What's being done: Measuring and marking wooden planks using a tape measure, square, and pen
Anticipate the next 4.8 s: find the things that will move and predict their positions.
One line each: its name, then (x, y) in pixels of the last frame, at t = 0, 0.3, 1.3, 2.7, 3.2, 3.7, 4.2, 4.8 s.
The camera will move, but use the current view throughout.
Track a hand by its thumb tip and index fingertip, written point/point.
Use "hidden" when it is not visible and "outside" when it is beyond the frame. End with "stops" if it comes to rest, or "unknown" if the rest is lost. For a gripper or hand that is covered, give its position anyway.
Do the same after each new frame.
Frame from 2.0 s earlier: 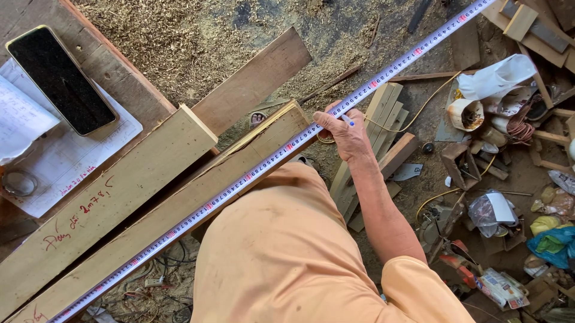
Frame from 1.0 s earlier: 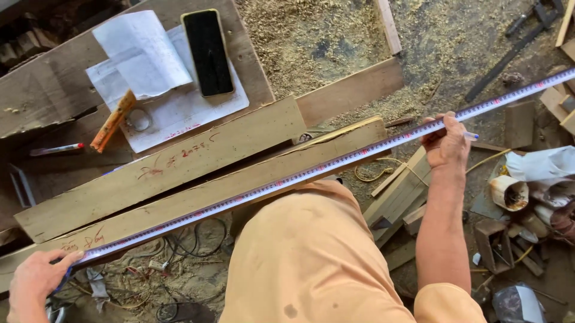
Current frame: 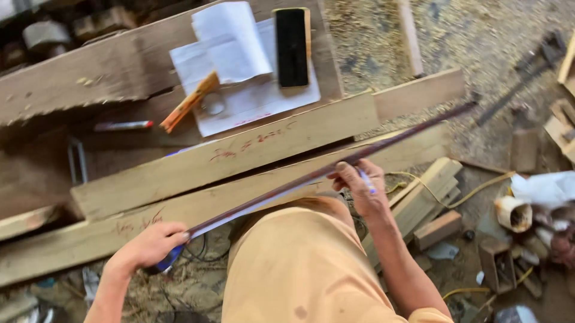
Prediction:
blue and black tape measure: (169, 258) (122, 243) (98, 227) (74, 229) (74, 230) (75, 230) (75, 229) (85, 227)
blue and white ballpoint pen: (367, 181) (406, 164) (410, 133) (119, 192) (119, 193) (118, 193) (117, 192) (113, 170)
left hand: (187, 235)/(186, 245) (143, 222)/(144, 227) (129, 195)/(122, 209) (82, 203)/(93, 205) (75, 204)/(89, 208) (78, 203)/(91, 207) stops
right hand: (340, 166)/(341, 171) (387, 147)/(386, 147) (411, 111)/(394, 108) (101, 199)/(95, 199) (104, 198)/(97, 199) (105, 197)/(98, 199) (105, 196)/(96, 198) (98, 175)/(95, 170)

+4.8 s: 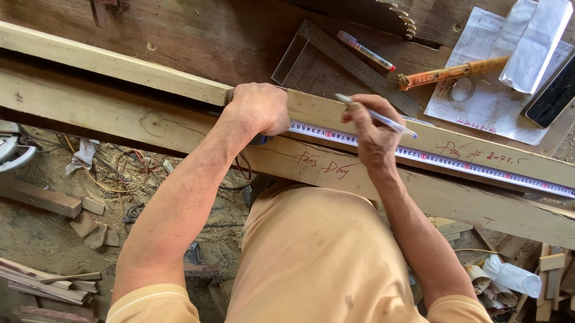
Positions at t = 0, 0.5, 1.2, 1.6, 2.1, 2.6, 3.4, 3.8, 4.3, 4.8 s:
blue and white ballpoint pen: (377, 116) (480, 177) (487, 181) (483, 181) (483, 185) stops
left hand: (275, 112)/(274, 117) (266, 117)/(269, 123) (282, 122)/(279, 132) (290, 131)/(280, 125) (275, 119)/(270, 124) (264, 115)/(267, 121) stops
right hand: (350, 107)/(350, 100) (470, 155)/(474, 154) (470, 172)/(481, 166) (471, 173)/(479, 167) (474, 175)/(478, 167) (476, 180)/(478, 167) stops

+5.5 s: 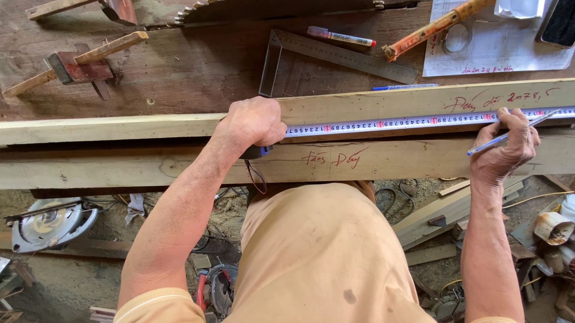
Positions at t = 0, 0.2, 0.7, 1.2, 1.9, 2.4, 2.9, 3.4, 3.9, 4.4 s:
blue and black tape measure: (256, 151) (256, 151) (259, 168) (211, 125) (160, 80) stops
blue and white ballpoint pen: (511, 132) (512, 133) (519, 150) (382, 65) (364, 66) (564, 102) (546, 106) (560, 163) (396, 179) (364, 155)
metal try square: (326, 53) (326, 53) (326, 53) (326, 53) (327, 57) (291, 129) (314, 104) (330, 142) (335, 115) (347, 97)
pale plank marked 2m78,5 in red: (452, 106) (452, 106) (452, 106) (452, 106) (452, 106) (441, 109) (437, 111) (462, 157) (500, 173) (486, 174)
left hand: (265, 127)/(267, 135) (265, 127)/(267, 135) (301, 135)/(283, 152) (213, 70)/(199, 78) (269, 59)/(257, 28) (276, 120)/(267, 104) (279, 121)/(275, 126) (298, 172)/(292, 174) (348, 181)/(358, 188) (374, 187)/(359, 182)
right hand: (503, 128)/(501, 112) (502, 129)/(502, 112) (506, 121)/(499, 123) (364, 71)/(374, 65) (353, 88)/(357, 78) (502, 125)/(551, 103) (529, 131)/(547, 100) (528, 188)/(555, 167) (384, 211)/(395, 185) (365, 189)/(357, 176)

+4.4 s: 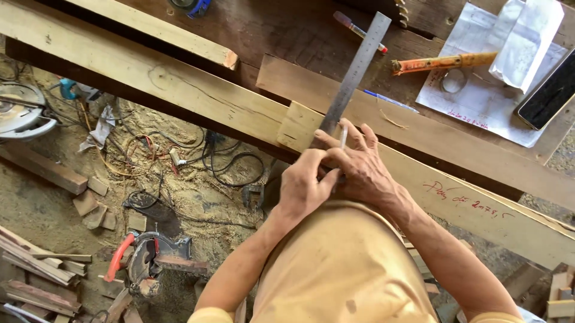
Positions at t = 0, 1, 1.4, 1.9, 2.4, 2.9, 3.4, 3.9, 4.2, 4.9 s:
blue and white ballpoint pen: (342, 144) (231, 136) (234, 134) (246, 137) (291, 134) (280, 172) (294, 131) (297, 136) (292, 136) (295, 105)
metal try square: (349, 86) (347, 90) (340, 90) (340, 91) (340, 90) (338, 92) (340, 92) (339, 91) (341, 87) (342, 97)
left hand: (340, 169)/(328, 160) (242, 142)/(240, 128) (244, 138)/(260, 122) (255, 143)/(269, 125) (303, 130)/(312, 114) (297, 160)/(299, 155) (314, 122)/(315, 123) (312, 122)/(311, 128) (305, 135)/(303, 137) (294, 118)/(283, 114)
right hand: (330, 177)/(328, 160) (320, 177)/(309, 141) (316, 174)/(308, 135) (317, 175)/(309, 136) (316, 173)/(308, 135) (317, 175)/(309, 137) (315, 174)/(312, 137) (314, 174)/(311, 136) (316, 174)/(309, 136) (333, 190)/(325, 159)

